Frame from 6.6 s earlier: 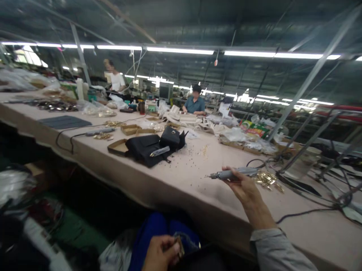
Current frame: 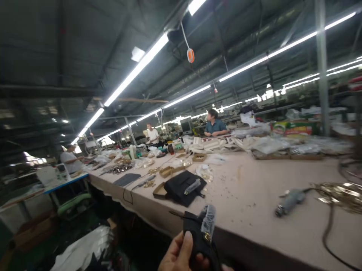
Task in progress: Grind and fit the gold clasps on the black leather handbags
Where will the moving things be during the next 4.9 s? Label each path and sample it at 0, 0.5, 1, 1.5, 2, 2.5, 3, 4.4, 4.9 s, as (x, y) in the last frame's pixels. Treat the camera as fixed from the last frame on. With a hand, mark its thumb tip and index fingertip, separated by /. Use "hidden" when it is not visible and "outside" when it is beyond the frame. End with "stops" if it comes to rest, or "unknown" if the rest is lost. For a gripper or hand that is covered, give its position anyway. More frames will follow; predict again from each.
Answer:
black leather handbag with wrapped handle: (199, 241) outside outside outside outside outside outside hidden hidden

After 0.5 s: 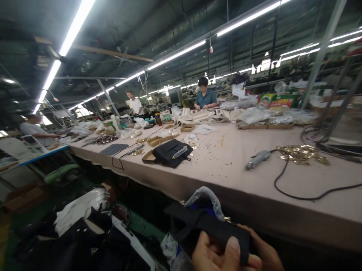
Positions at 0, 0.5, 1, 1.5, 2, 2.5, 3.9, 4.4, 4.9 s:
black leather handbag with wrapped handle: (205, 216) (220, 241) (223, 243) (223, 238) (222, 238) (226, 235) hidden hidden (222, 228)

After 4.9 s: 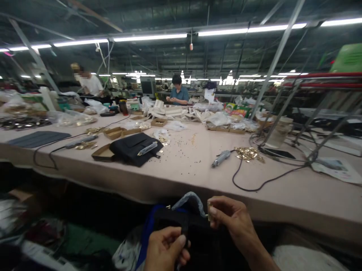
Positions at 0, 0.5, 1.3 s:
black leather handbag with wrapped handle: (189, 237) (184, 255) (180, 253)
small gold clasp plate: (209, 216) (195, 231) (183, 247)
left hand: (191, 235)/(189, 239) (186, 249)/(190, 243) (184, 256)/(193, 247)
right hand: (210, 210)/(208, 204) (193, 224)/(194, 223) (183, 236)/(185, 241)

